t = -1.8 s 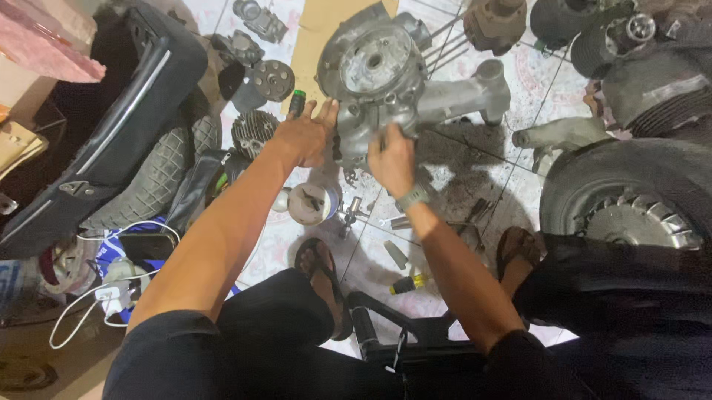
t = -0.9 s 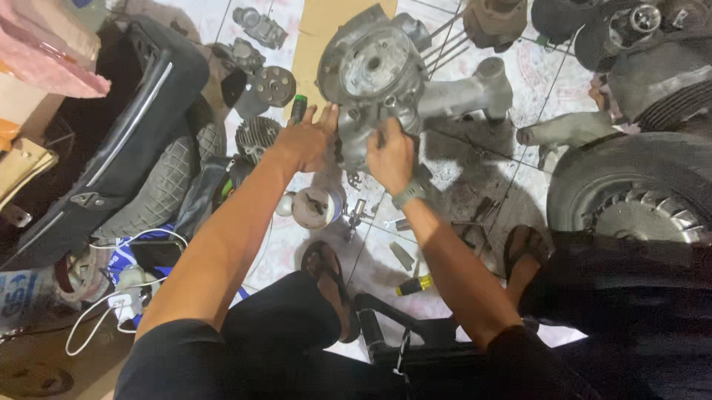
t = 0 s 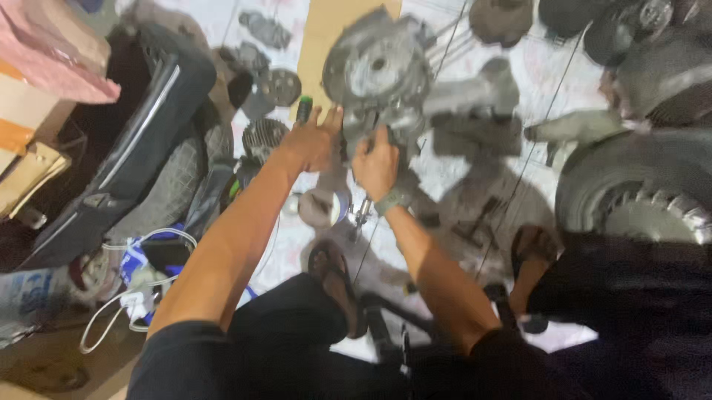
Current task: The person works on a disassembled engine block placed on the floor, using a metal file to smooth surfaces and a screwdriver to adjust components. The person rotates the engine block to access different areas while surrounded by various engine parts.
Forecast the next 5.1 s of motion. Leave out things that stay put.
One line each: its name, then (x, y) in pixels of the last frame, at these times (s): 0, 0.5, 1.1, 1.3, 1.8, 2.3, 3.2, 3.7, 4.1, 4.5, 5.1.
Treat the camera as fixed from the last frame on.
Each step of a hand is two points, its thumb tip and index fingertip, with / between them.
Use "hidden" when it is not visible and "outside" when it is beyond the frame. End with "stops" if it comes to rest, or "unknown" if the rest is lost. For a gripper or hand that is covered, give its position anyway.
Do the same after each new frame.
grey aluminium engine block: (395, 93) (393, 92) (394, 92) (393, 93) (394, 92) (392, 93) (396, 112) (400, 113) (399, 114) (399, 109) (396, 102)
slim grey file-like brush tool: (373, 132) (371, 137) (370, 142) (370, 147) (372, 138) (373, 143) (446, 185) (441, 194) stops
yellow and black screwdriver: (409, 287) (409, 287) (409, 287) (409, 287) (409, 287) (409, 287) (409, 287) (409, 287) (409, 287) (439, 300) (456, 213)
left hand: (322, 163)/(338, 111) (324, 167)/(337, 112) (322, 163)/(338, 111) (324, 167)/(333, 127) (317, 164)/(337, 111) (320, 166)/(337, 112) (313, 152)/(337, 112) (319, 151)/(338, 110) (315, 149)/(338, 109) (308, 150)/(339, 109) (321, 144)/(340, 110)
right hand: (368, 141)/(370, 136) (370, 145)/(370, 139) (368, 150)/(371, 146) (367, 143)/(378, 135) (367, 145)/(371, 141) (367, 151)/(370, 148) (440, 192)/(450, 185) (451, 218)/(447, 223) (453, 215)/(454, 214) (431, 296)/(422, 282) (426, 190)/(430, 179)

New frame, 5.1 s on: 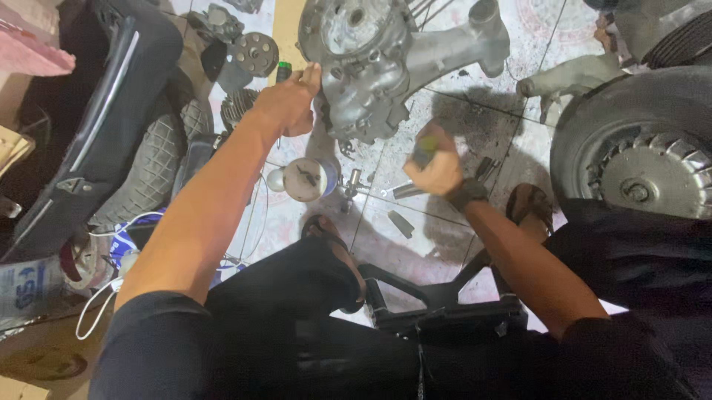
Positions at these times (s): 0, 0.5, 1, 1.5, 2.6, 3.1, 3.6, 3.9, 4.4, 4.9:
grey aluminium engine block: (376, 56) (377, 47) (377, 46) (380, 46) (367, 45) stops
yellow and black screwdriver: (426, 149) (433, 52) (421, 29) (423, 41) (375, 76) (368, 56) (367, 59) (352, 57) (372, 64) (379, 56)
left hand: (299, 107)/(317, 69) (332, 112)/(315, 64) (326, 111)/(318, 62) (337, 119)/(318, 68) (379, 88)/(315, 104) (374, 86)/(317, 104) (369, 87)/(316, 102) (358, 89)/(317, 102) (363, 90)/(319, 105) (358, 85)/(317, 103)
right hand: (414, 152)/(417, 140) (415, 80)/(445, 69) (414, 73)/(449, 56) (429, 67)/(458, 47) (423, 109)/(422, 86) (417, 103)/(416, 86) (416, 108)/(419, 95) (397, 106)/(412, 94) (415, 118)/(421, 100) (409, 108)/(418, 95)

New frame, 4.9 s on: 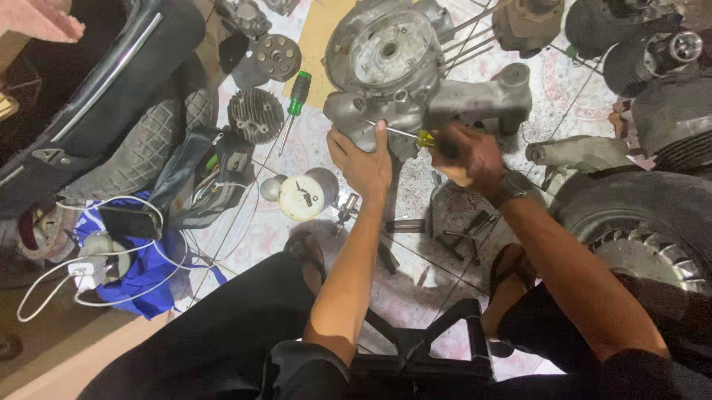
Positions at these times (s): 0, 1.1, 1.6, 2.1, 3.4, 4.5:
yellow and black screwdriver: (427, 139) (431, 146) (378, 185) (354, 179) (360, 180) (384, 168)
left hand: (380, 122)/(334, 127) (393, 120)/(335, 127) (379, 135)/(322, 118) (367, 141)/(356, 82) (368, 143)/(353, 89) (372, 136)/(347, 86)
right hand: (426, 154)/(438, 143) (427, 155)/(431, 145) (376, 202)/(379, 177) (348, 192)/(360, 167) (356, 192)/(364, 168) (384, 177)/(381, 152)

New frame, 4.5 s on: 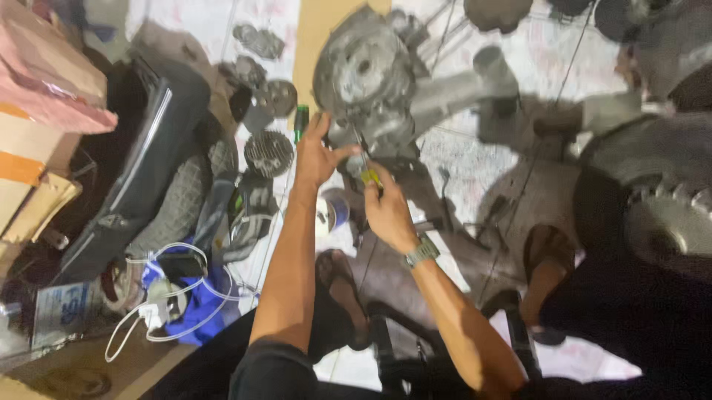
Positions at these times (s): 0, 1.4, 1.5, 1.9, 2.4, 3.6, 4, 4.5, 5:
yellow and black screwdriver: (370, 177) (357, 190) (357, 190) (358, 187) (359, 189) (361, 191) (369, 183) (374, 177) (370, 184)
right hand: (371, 184)/(366, 162) (356, 201)/(358, 175) (357, 200)/(358, 175) (359, 196)/(360, 175) (358, 199)/(359, 175) (358, 202)/(360, 180) (367, 190)/(368, 169) (371, 186)/(370, 165) (366, 191)/(369, 176)

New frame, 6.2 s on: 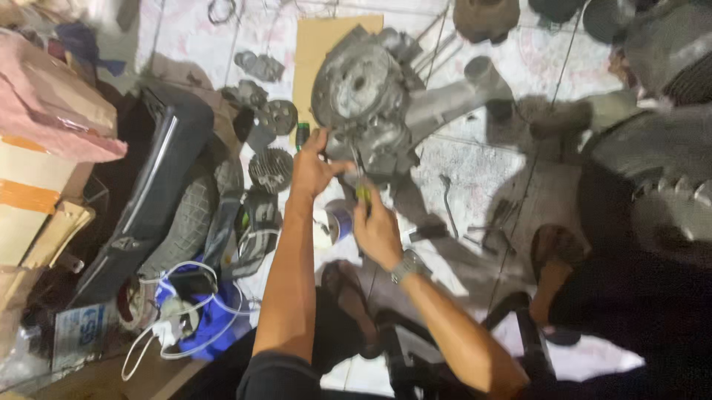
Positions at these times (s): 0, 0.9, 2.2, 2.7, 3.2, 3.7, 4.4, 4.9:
yellow and black screwdriver: (364, 193) (373, 187) (372, 190) (372, 189) (372, 188) (369, 188) (401, 208) (409, 218)
left hand: (353, 166)/(328, 126) (358, 168)/(332, 131) (366, 160)/(328, 127) (365, 160)/(330, 129) (366, 158)/(330, 127) (364, 158)/(330, 126) (394, 166)/(363, 134) (413, 165)/(381, 152)
right hand: (361, 203)/(362, 184) (373, 198)/(371, 178) (370, 200)/(369, 177) (370, 197)/(368, 176) (370, 194)/(369, 175) (366, 195)/(367, 176) (398, 216)/(407, 199) (405, 227)/(415, 211)

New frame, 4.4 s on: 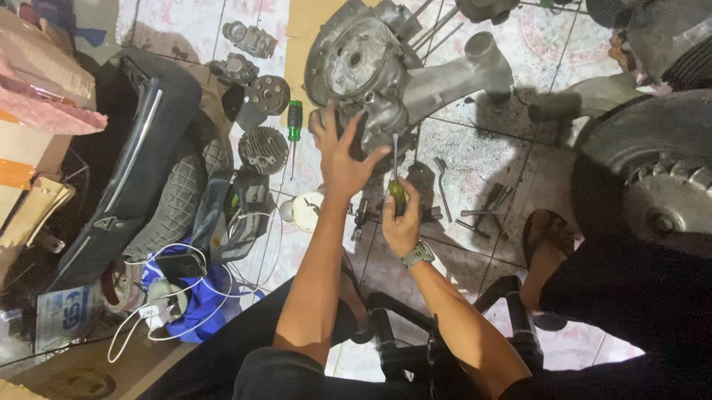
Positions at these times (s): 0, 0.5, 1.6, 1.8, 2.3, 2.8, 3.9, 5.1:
yellow and black screwdriver: (396, 189) (404, 200) (377, 164) (377, 163) (372, 163) stops
left hand: (391, 145)/(359, 110) (410, 144)/(378, 130) (369, 140)/(323, 99) (369, 136)/(323, 95) (363, 139)/(325, 98) stops
right hand: (393, 197)/(403, 180) (400, 209)/(411, 193) (374, 175)/(376, 153) (376, 174)/(377, 153) (371, 176)/(371, 154) stops

